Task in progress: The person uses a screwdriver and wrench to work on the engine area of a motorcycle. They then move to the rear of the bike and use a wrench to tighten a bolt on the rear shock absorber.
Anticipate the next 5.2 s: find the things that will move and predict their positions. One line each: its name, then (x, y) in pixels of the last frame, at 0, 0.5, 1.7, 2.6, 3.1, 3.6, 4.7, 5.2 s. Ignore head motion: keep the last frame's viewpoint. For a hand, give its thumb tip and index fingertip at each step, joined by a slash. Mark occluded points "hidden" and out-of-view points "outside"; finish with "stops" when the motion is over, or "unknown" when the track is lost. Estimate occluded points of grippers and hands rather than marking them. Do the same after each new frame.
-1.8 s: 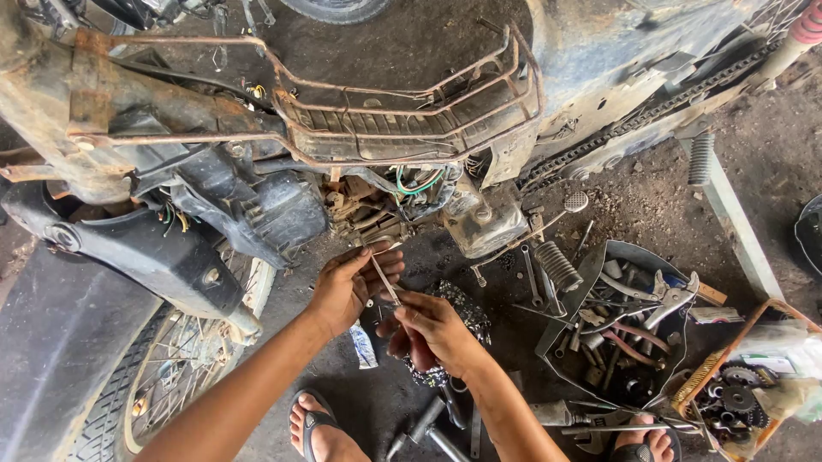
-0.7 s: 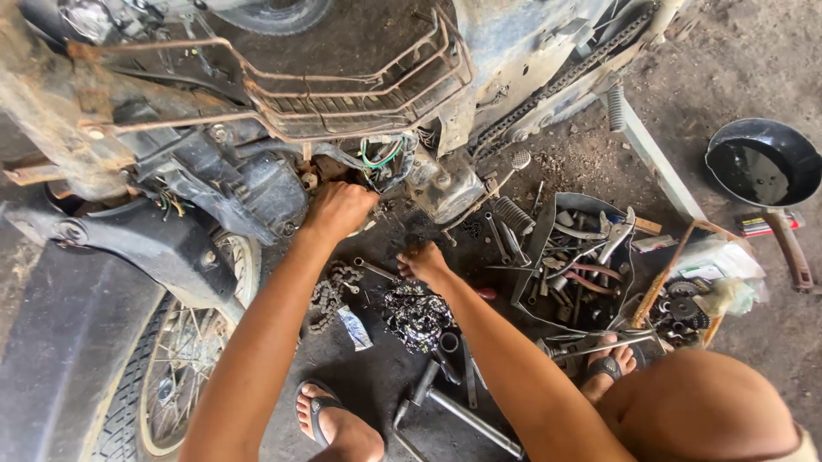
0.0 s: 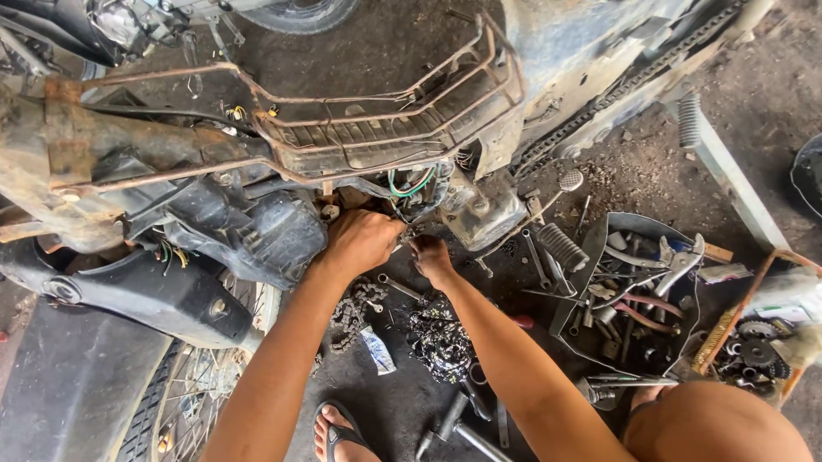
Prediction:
left hand: (389, 236)/(394, 235) (387, 232)/(392, 235) (389, 231)/(396, 233) (388, 231)/(393, 231) (387, 231)/(393, 229) (418, 295)/(421, 276) (408, 236)/(417, 239) (434, 235)/(435, 240)
right hand: (411, 243)/(408, 248) (410, 241)/(409, 245) (441, 220)/(412, 232) (400, 240)/(405, 233) (416, 244)/(425, 238) (417, 228)/(404, 224) (410, 233)/(398, 230) (409, 234)/(396, 231)

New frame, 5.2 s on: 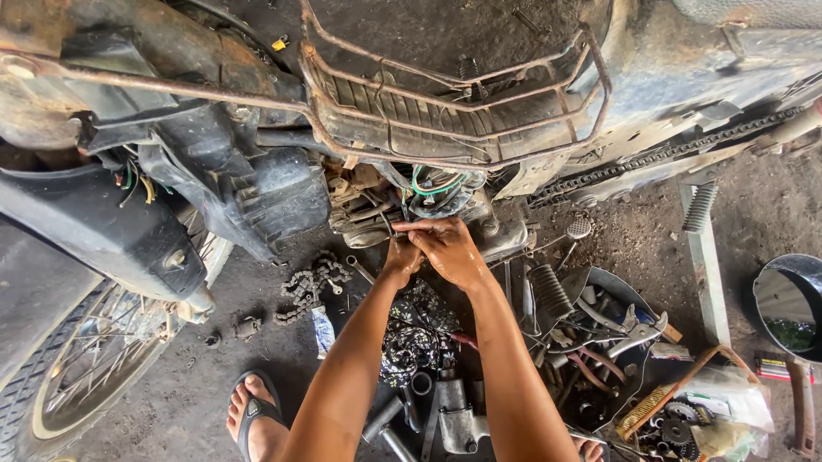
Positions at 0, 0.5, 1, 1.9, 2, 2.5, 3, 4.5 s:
left hand: (423, 234)/(421, 240) (412, 264)/(407, 249) (416, 240)/(417, 247) (362, 209)/(388, 197) (372, 218)/(397, 213) (406, 230)/(428, 245) (377, 215)/(417, 212) (409, 231)/(426, 236)
right hand: (412, 234)/(399, 226) (408, 236)/(399, 226) (409, 236)/(398, 228) (407, 237)/(395, 226) (407, 238)/(395, 229) (414, 236)/(400, 227) (415, 239)/(404, 229) (412, 263)/(408, 274)

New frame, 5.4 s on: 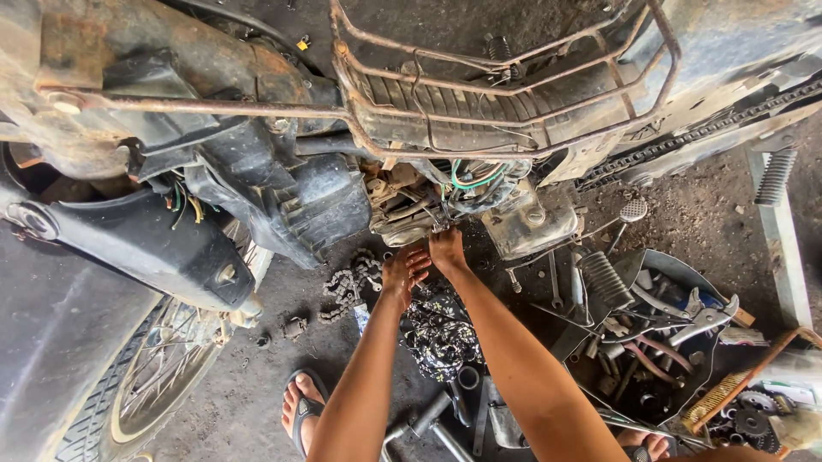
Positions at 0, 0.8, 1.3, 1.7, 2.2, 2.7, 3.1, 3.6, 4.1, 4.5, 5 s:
black-and-white patterned rag: (438, 334) (438, 334) (438, 334) (438, 334) (438, 334) (438, 334) (438, 334) (452, 345) (456, 337) (462, 338) (434, 351)
left hand: (407, 246)/(423, 247) (411, 245)/(425, 245) (433, 233)/(448, 235) (434, 232)/(448, 232) (440, 233)/(454, 246) (450, 242)/(451, 248) (447, 259)/(447, 254) (411, 309)/(436, 290) (424, 347)/(426, 332) (419, 346)/(418, 337) (417, 306)/(416, 299)
right hand: (434, 238)/(438, 235) (441, 232)/(442, 234) (473, 234)/(459, 221) (462, 242)/(440, 225) (458, 240)/(438, 224) (460, 233)/(448, 223) (443, 265)/(438, 254) (461, 303)/(472, 308) (472, 316)/(481, 310) (425, 343)/(423, 338) (453, 305)/(450, 290)

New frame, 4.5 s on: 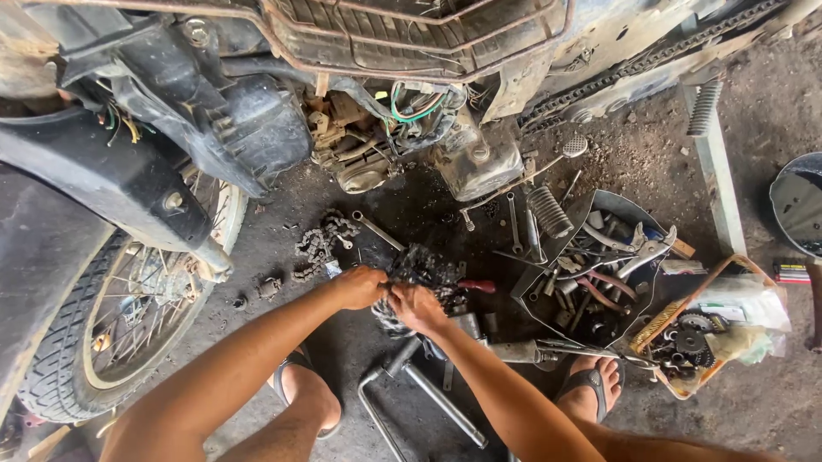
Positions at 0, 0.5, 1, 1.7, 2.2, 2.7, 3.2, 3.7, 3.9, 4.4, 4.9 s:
red-handled screwdriver: (466, 284) (466, 284) (466, 284) (466, 284) (466, 284) (446, 283) (438, 275) (391, 263) (387, 271) (421, 262) (389, 239)
black-and-white patterned rag: (421, 282) (387, 287) (395, 233) (401, 270) (366, 313) (409, 332) (408, 343) stops
left hand: (382, 293)/(382, 286) (376, 253)/(375, 248) (371, 220)/(396, 220) (404, 309)/(406, 288) (379, 256)/(370, 278) (414, 326)/(403, 299) (387, 293)/(376, 285) (352, 216)/(361, 218) (356, 205)/(366, 208) (349, 170)/(360, 184) (347, 181)/(337, 188)
right hand: (390, 293)/(389, 289) (406, 247)/(405, 236) (387, 243)/(388, 237) (414, 253)/(408, 253) (379, 290)/(373, 299) (460, 282)/(463, 275) (458, 278)/(457, 271) (408, 282)/(404, 272) (400, 283)/(388, 275) (424, 299)/(418, 291) (391, 280)/(382, 269)

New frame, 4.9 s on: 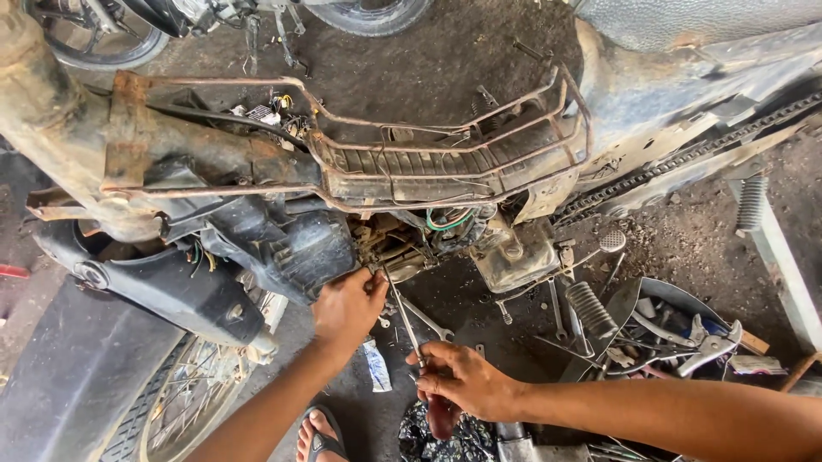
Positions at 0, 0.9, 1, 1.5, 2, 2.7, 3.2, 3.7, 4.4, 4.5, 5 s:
left hand: (383, 276)/(374, 281) (384, 284)/(388, 268) (383, 283)/(388, 268) (384, 281)/(386, 270) (391, 288)/(405, 281) (397, 288)/(408, 287) stops
right hand: (421, 379)/(413, 364) (412, 382)/(414, 355) (411, 383)/(414, 355) (407, 378)/(410, 352) (416, 357)/(406, 341) (424, 349)/(423, 366) (442, 316)/(441, 330) (435, 265)/(434, 269) (426, 263)/(426, 266) stops

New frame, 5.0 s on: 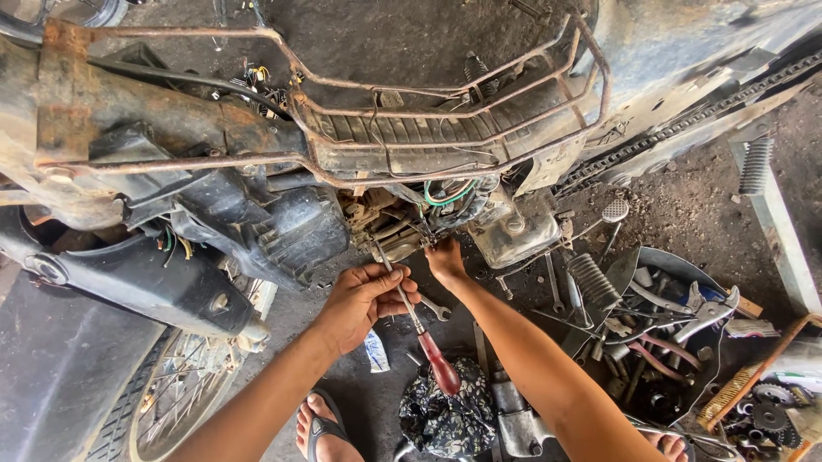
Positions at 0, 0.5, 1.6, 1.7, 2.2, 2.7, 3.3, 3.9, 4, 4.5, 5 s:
right hand: (426, 239)/(426, 249) (436, 241)/(434, 237) (438, 231)/(435, 228) (441, 226)/(432, 224) (414, 241)/(416, 244) (417, 269)/(425, 272) (407, 334)/(413, 343) (423, 331)/(422, 341) (427, 325)/(422, 338) (425, 333)/(425, 339) (423, 336)/(427, 342)

